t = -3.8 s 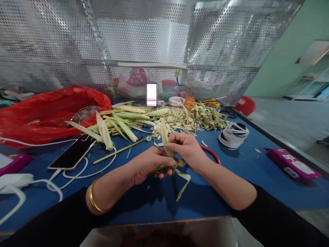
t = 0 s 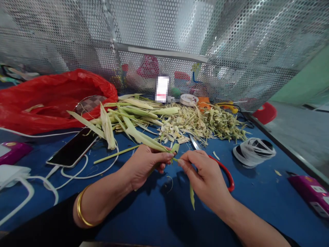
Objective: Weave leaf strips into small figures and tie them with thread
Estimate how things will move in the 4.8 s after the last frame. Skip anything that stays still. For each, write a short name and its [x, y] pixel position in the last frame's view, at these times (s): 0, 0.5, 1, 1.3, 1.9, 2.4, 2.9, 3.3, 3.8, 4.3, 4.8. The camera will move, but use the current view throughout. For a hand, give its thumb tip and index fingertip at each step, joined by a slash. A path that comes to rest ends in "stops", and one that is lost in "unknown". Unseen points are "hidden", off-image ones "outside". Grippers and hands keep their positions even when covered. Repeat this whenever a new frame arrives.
woven green leaf strip figure: [170, 152] [172, 156] [172, 159] [173, 162] [176, 173] [180, 175] [177, 164] [173, 154] [167, 144] [167, 149] [175, 144]
left hand: [176, 156]/[174, 155] [178, 154]/[171, 164] [178, 154]/[170, 168] [180, 162]/[178, 170] [188, 182]/[182, 183] [189, 186]/[182, 194] [183, 156]/[183, 177] [178, 153]/[176, 164] [169, 145]/[169, 148] [174, 150]/[171, 147] [179, 162]/[186, 144]
right hand: [182, 160]/[184, 171] [185, 155]/[184, 151] [179, 158]/[176, 159] [183, 158]/[183, 165] [172, 170]/[176, 169] [177, 162]/[184, 170] [194, 144]/[189, 145] [177, 164]/[185, 174] [185, 151]/[186, 160] [179, 156]/[179, 163] [178, 154]/[178, 161]

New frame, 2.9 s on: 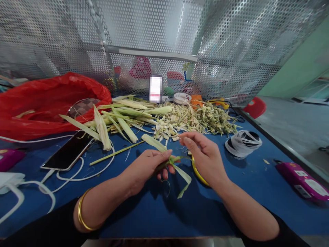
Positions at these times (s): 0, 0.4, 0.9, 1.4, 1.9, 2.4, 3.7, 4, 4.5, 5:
woven green leaf strip figure: [170, 159] [166, 150] [161, 142] [161, 146] [168, 141] [170, 138] [178, 151] [173, 152] [173, 171] [163, 157]
left hand: [175, 151]/[177, 171] [171, 149]/[170, 159] [162, 142]/[163, 145] [167, 146]/[165, 144] [172, 157]/[177, 139] [150, 130]/[149, 143] [161, 139]/[154, 159] [178, 151]/[178, 152] [181, 176]/[173, 186] [171, 147]/[169, 159]
right hand: [185, 139]/[181, 140] [171, 159]/[178, 169] [178, 147]/[180, 155] [172, 151]/[173, 158] [172, 150]/[172, 157] [181, 147]/[178, 151] [185, 138]/[186, 149] [176, 143]/[176, 150] [166, 160]/[173, 168] [165, 175]/[160, 172]

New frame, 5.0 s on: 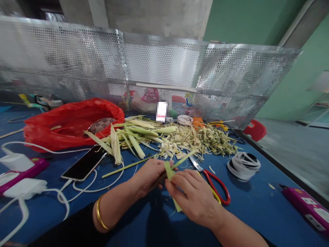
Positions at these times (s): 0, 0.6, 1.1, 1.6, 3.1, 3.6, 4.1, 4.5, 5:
woven green leaf strip figure: [170, 172] [162, 164] [172, 168] [174, 169] [167, 158] [169, 162] [178, 168] [168, 158] [174, 165]
left hand: [177, 163]/[175, 175] [168, 155]/[170, 160] [177, 159]/[179, 172] [180, 167]/[178, 169] [170, 158]/[169, 155] [173, 164]/[173, 163] [181, 173]/[180, 173] [169, 158]/[163, 157] [175, 168]/[168, 167]
right hand: [172, 188]/[167, 187] [168, 188]/[159, 180] [181, 165]/[179, 170] [178, 164]/[178, 170] [179, 164]/[179, 169] [181, 175]/[171, 173] [182, 164]/[189, 173] [184, 168]/[181, 163] [185, 161]/[185, 173]

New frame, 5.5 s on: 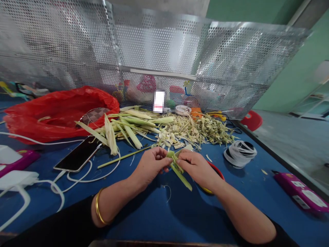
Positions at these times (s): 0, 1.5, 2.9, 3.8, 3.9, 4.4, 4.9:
woven green leaf strip figure: [173, 159] [175, 160] [183, 180] [172, 161] [171, 161] [173, 164] [165, 143]
left hand: [174, 160]/[169, 158] [177, 161]/[171, 157] [186, 189]/[180, 191] [179, 159]/[177, 168] [179, 160]/[177, 168] [181, 167]/[178, 174] [169, 148]/[172, 145]
right hand: [177, 160]/[187, 169] [179, 159]/[183, 164] [188, 142]/[190, 149] [176, 152]/[177, 157] [174, 155]/[176, 160] [180, 149]/[183, 156] [178, 151]/[178, 154]

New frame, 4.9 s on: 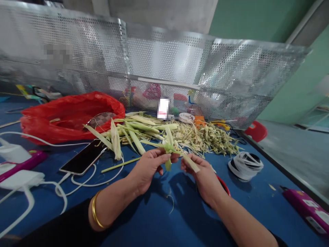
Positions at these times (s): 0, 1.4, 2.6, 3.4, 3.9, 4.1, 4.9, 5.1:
woven green leaf strip figure: [169, 150] [170, 156] [177, 170] [180, 180] [183, 184] [182, 184] [183, 183] [176, 165]
left hand: [174, 155]/[177, 153] [171, 161]/[173, 162] [183, 171]/[175, 180] [189, 178]/[186, 192] [187, 188]/[189, 200] [189, 186]/[187, 197] [187, 184]/[178, 194] [181, 166]/[178, 169]
right hand: [182, 159]/[182, 162] [181, 165]/[181, 164] [182, 160]/[184, 170] [177, 165]/[181, 176] [177, 166]/[182, 175] [177, 163]/[182, 172] [177, 163]/[176, 169] [196, 153]/[193, 152]

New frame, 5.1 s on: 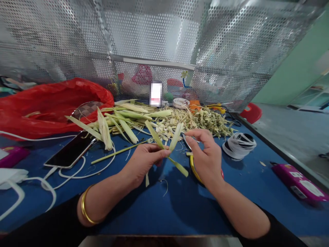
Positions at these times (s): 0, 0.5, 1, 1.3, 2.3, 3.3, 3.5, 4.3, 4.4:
woven green leaf strip figure: [168, 152] [166, 149] [170, 151] [170, 153] [171, 150] [166, 148] [163, 145] stops
left hand: [173, 152]/[170, 155] [168, 145]/[167, 149] [168, 148]/[167, 155] [169, 148]/[167, 155] [165, 142]/[163, 144] [169, 140]/[160, 156] [173, 149]/[164, 156] [171, 147]/[159, 153] [171, 147]/[159, 153]
right hand: [188, 137]/[185, 136] [169, 152]/[173, 152] [167, 153]/[173, 151] [169, 157]/[172, 153] [175, 146]/[176, 149] [169, 154]/[175, 159] [169, 154]/[175, 165] [169, 158]/[177, 170] [168, 157]/[174, 170]

